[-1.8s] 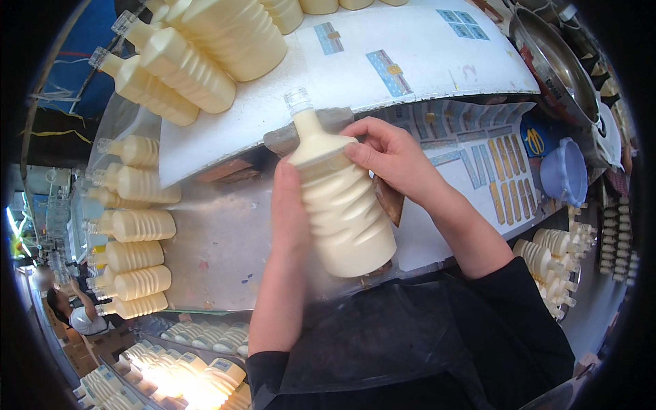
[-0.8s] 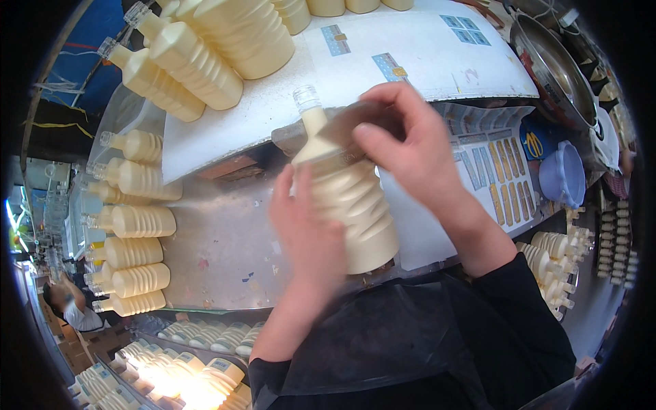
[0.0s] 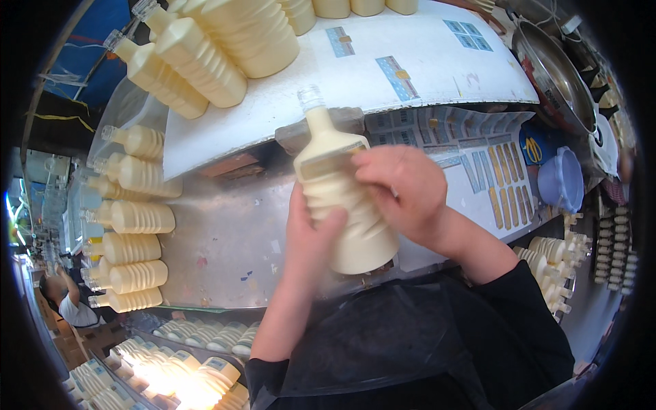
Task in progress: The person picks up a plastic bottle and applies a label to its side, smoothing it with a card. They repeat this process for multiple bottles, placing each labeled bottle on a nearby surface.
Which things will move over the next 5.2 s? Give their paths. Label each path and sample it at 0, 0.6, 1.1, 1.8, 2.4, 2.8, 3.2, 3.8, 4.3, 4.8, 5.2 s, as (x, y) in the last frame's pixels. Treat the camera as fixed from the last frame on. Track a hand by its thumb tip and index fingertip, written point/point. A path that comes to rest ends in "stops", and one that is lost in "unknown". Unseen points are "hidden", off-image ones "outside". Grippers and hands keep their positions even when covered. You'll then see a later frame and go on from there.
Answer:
brown smoothing card: (377, 179) (316, 210) (340, 142) (306, 175) (317, 155) (326, 142) (317, 125) (348, 123) (348, 126) (318, 118) (362, 102)
left hand: (345, 205)/(317, 172) (353, 204)/(304, 164) (321, 160)/(307, 151) (281, 161)/(302, 149) (276, 166)/(300, 151) (271, 168)/(300, 151) (266, 174)/(296, 153) (292, 166)/(308, 150) (295, 164)/(315, 156) (357, 207)/(308, 160) (361, 214)/(303, 161)
right hand: (367, 182)/(361, 170) (337, 204)/(319, 194) (352, 138)/(344, 112) (329, 215)/(308, 196) (335, 206)/(310, 195) (340, 140)/(338, 126) (322, 118)/(324, 95) (350, 110)/(352, 90) (353, 113)/(357, 92) (328, 114)/(327, 91) (365, 103)/(368, 80)

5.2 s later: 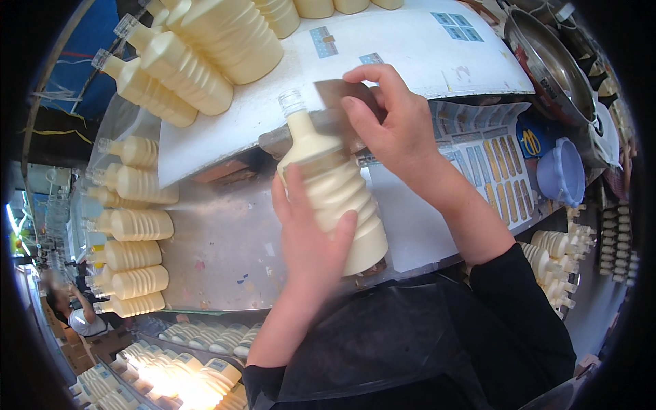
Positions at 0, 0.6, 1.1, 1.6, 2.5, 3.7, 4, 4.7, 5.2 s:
brown smoothing card: (343, 102) (348, 110) (352, 120) (303, 129) (322, 131) (342, 121) (296, 126) (340, 123) (351, 118)
left hand: (350, 216)/(289, 165) (349, 215)/(279, 171) (334, 222)/(289, 176) (361, 213)/(299, 168) (330, 187)/(295, 160) (339, 202)/(308, 162) (353, 188)/(309, 154) (311, 163)/(310, 154) (278, 165)/(309, 158)
right hand: (346, 104)/(349, 80) (350, 100)/(354, 81) (358, 108)/(360, 90) (307, 115)/(303, 98) (327, 114)/(326, 94) (347, 106)/(346, 89) (301, 118)/(299, 100) (345, 108)/(344, 89) (358, 105)/(358, 86)

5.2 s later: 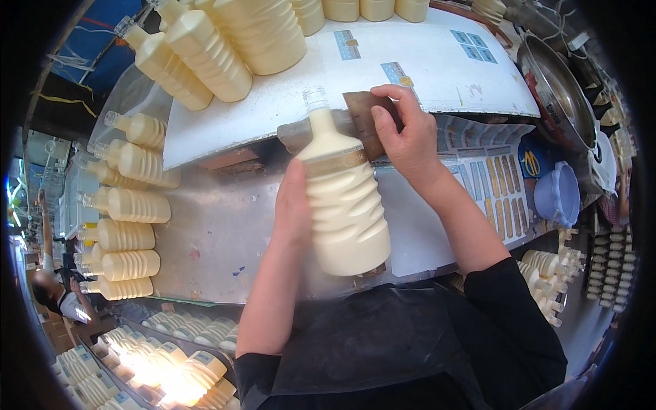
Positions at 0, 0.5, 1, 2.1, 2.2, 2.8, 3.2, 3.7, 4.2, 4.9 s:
brown smoothing card: (367, 121) (340, 127) (368, 116) (369, 122) (368, 122) (359, 140) (361, 207) (422, 159) (403, 262) (417, 269)
blue label with gold emblem: (399, 78) (399, 78) (399, 78) (399, 78) (399, 78) (399, 78) (399, 78) (397, 80) (369, 230) (360, 250)
left hand: (288, 159)/(318, 156) (304, 158)/(324, 152) (284, 160)/(326, 154) (292, 160)/(323, 156) (292, 160)/(324, 156) (353, 212)/(304, 163) (352, 207)/(296, 163) (353, 240)/(298, 200) (352, 266)/(303, 219) (329, 241)/(304, 211)
right hand: (375, 109)/(377, 91) (349, 113)/(350, 94) (374, 105)/(377, 85) (377, 110)/(380, 94) (377, 110)/(380, 93) (370, 130)/(367, 111) (357, 195)/(356, 181) (412, 118)/(403, 94) (390, 232)/(378, 228) (399, 245)/(390, 229)

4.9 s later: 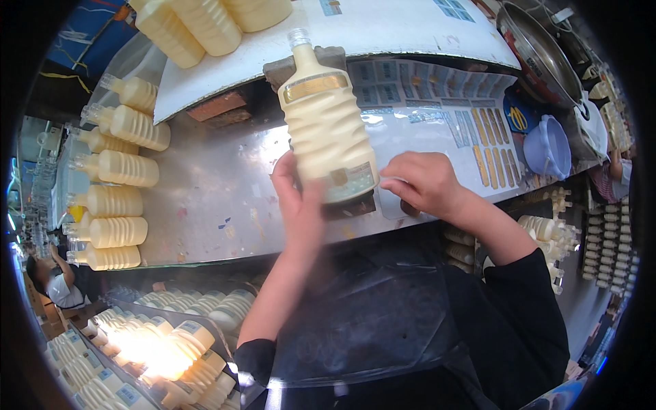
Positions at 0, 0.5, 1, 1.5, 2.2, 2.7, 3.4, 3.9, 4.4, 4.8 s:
brown smoothing card: (409, 205) (397, 212) (399, 204) (398, 212) (392, 213) (396, 216) (397, 217) (400, 213) (407, 207) (409, 200)
left hand: (315, 176)/(290, 153) (320, 172)/(292, 149) (320, 173)/(291, 148) (316, 176)/(290, 149) (318, 176)/(291, 148) (319, 179)/(292, 149) (315, 179)/(291, 149) (303, 183)/(291, 156) (340, 198)/(301, 158) (346, 198)/(306, 157)
right hand: (388, 179)/(377, 163) (357, 169)/(354, 156) (359, 166)/(365, 140) (357, 167)/(360, 149) (353, 173)/(358, 151) (359, 174)/(360, 152) (361, 172)/(358, 148) (371, 162)/(359, 145) (383, 156)/(368, 144) (387, 149)/(368, 145)

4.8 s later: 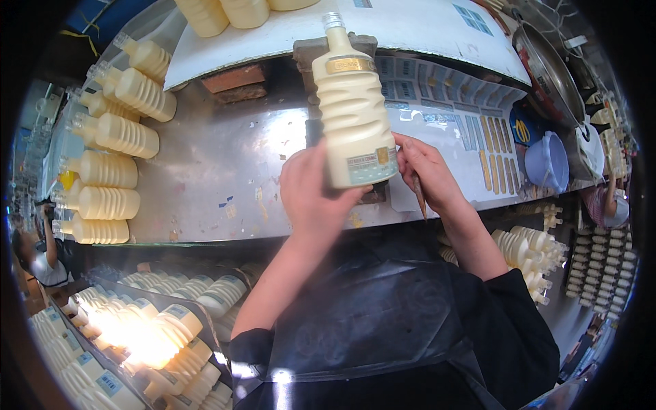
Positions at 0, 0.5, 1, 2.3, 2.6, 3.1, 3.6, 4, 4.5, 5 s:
brown smoothing card: (419, 195) (436, 206) (429, 213) (401, 151) (373, 168) (378, 159) (400, 159) (380, 164) (376, 164) (372, 164)
blue label with gold emblem: (371, 164) (350, 169) (345, 170) (357, 171) (347, 174) (355, 173) (353, 170) (354, 170) (376, 161) (371, 164)
left hand: (359, 185)/(325, 138) (344, 185)/(311, 142) (338, 181)/(312, 145) (335, 160)/(308, 137) (319, 159)/(307, 136) (345, 159)/(305, 132) (317, 159)/(306, 137) (346, 188)/(313, 144) (356, 181)/(331, 141) (362, 181)/(333, 142)
right hand: (403, 142)/(383, 136) (412, 156)/(385, 141) (402, 163)/(382, 136) (404, 152)/(399, 136) (390, 186)/(384, 172) (389, 164)/(389, 139) (407, 161)/(412, 134) (401, 175)/(403, 167) (392, 197)/(385, 192) (395, 176)/(386, 157)

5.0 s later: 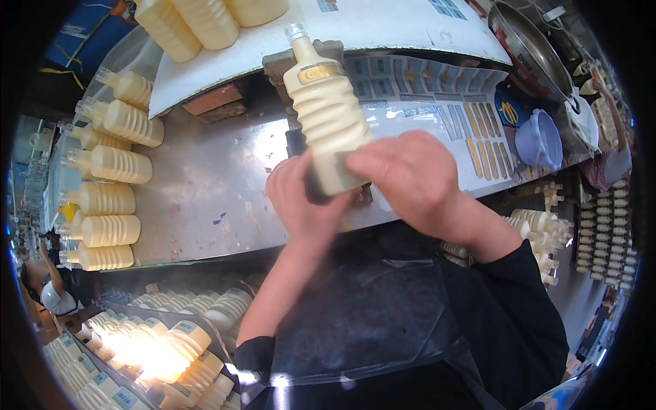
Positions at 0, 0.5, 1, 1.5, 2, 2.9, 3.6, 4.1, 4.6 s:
cream ribbed bottle: (330, 119) (330, 118) (321, 117) (324, 118) (324, 117) (326, 118) (319, 124) (313, 140) outside
brown smoothing card: (346, 169) (361, 167) (385, 179) (359, 193) (378, 186) (356, 195) (341, 96) (352, 91) (274, 106)
blue label with gold emblem: (353, 167) (349, 170) (346, 173) (336, 179) (345, 173) (340, 175) (338, 180) (357, 195) hidden
left hand: (346, 184)/(311, 150) (351, 187)/(313, 150) (314, 166)/(290, 149) (306, 168)/(293, 149) (328, 174)/(296, 153) (307, 165)/(301, 153) (282, 85)/(284, 81) (280, 81)/(278, 74) outside
right hand: (372, 178)/(358, 161) (373, 169)/(368, 149) (387, 163)/(390, 152) (368, 175)/(366, 166) (383, 166)/(384, 157) (361, 178)/(361, 169) (345, 72)/(346, 66) (354, 69)/(346, 61) (245, 76)/(234, 78)

